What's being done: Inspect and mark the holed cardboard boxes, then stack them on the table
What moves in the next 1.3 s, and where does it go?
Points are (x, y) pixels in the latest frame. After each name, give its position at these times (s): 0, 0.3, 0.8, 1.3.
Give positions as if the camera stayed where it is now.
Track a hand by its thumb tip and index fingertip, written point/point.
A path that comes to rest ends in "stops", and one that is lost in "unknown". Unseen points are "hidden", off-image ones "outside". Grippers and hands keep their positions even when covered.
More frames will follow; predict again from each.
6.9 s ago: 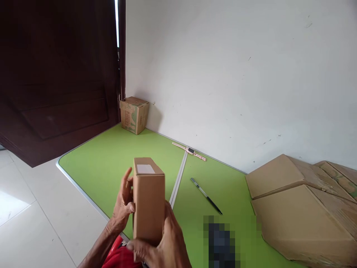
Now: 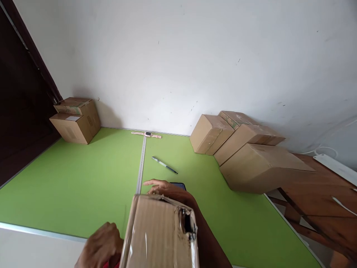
taped cardboard box with torn corner hole: (161, 234) (159, 259) (141, 252) (149, 250)
left hand: outside/(130, 254) outside/(119, 244) (123, 255)/(132, 212) (140, 267)/(164, 249)
right hand: (152, 182)/(152, 178) (138, 201)/(133, 201) (132, 186)/(131, 190) (127, 187)/(129, 190)

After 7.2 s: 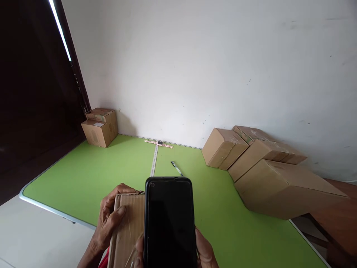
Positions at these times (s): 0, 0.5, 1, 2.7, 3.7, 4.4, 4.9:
taped cardboard box with torn corner hole: hidden (127, 234) (129, 240) (146, 196) (100, 161) (86, 143) (88, 142)
black smartphone: hidden (172, 235) hidden (192, 203) stops

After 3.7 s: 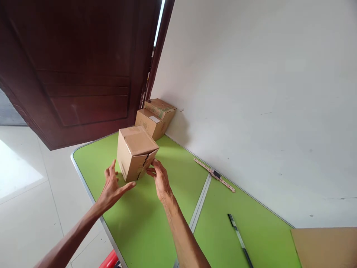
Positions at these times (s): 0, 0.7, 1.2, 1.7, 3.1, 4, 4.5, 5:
taped cardboard box with torn corner hole: (137, 153) (134, 127) stops
left hand: (136, 180)/(117, 162) (146, 144)/(126, 137) (208, 199)/(177, 165) outside outside (210, 266)/outside unknown
right hand: (153, 158)/(148, 162) (158, 166)/(152, 166) outside unknown

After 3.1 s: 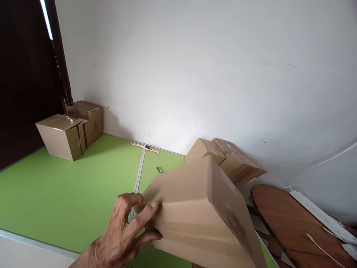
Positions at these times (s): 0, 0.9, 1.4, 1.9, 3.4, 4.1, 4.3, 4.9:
plain cardboard box with round corner hole: (201, 220) (157, 181) (141, 185) (153, 190) (171, 232) (168, 234) (167, 232) (154, 220)
left hand: (151, 226)/(155, 202) (128, 192)/(134, 202) unknown

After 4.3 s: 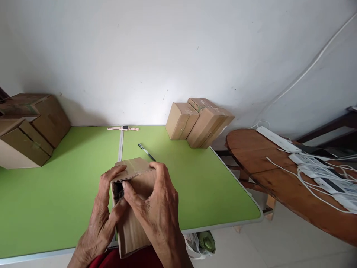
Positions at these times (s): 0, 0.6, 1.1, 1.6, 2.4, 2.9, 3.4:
plain cardboard box with round corner hole: (136, 207) (120, 201) (124, 195) (122, 196) (123, 190) (121, 193) (123, 190)
black and clear pen: (147, 153) (147, 153) (145, 150) (149, 175) (161, 165) (159, 135) (151, 151)
left hand: (122, 192)/(123, 169) (105, 177)/(109, 164) (110, 180)/(113, 163) (118, 179)/(116, 159) (116, 189)/(111, 154) (109, 182)/(106, 158) (110, 179)/(107, 157)
right hand: (128, 182)/(146, 166) (155, 162)/(157, 160) (150, 150)/(152, 154) (127, 172)/(122, 169) (127, 164)/(125, 166) (160, 146)/(160, 149) (158, 155)/(160, 155)

